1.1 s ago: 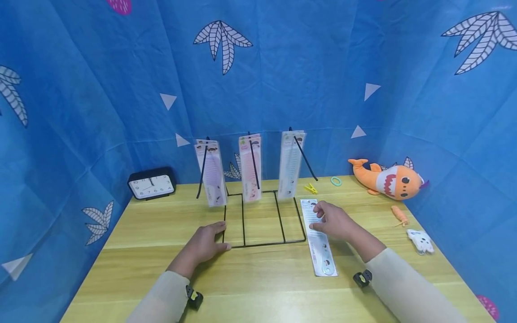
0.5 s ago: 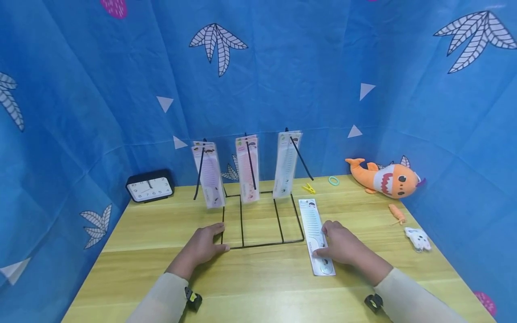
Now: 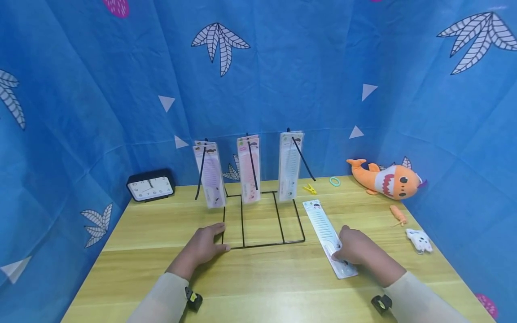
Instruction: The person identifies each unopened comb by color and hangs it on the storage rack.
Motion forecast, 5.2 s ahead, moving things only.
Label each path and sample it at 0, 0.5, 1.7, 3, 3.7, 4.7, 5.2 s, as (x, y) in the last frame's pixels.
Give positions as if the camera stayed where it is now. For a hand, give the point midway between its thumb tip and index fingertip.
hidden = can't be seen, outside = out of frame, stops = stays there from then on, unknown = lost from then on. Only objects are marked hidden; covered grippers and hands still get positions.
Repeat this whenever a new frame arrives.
packaged light blue comb: (328, 238) (330, 238) (335, 226) (314, 215) (306, 208) (293, 178) (293, 174)
right hand: (337, 246) (342, 249) (354, 235) (325, 232) (318, 226) (303, 195) (303, 191)

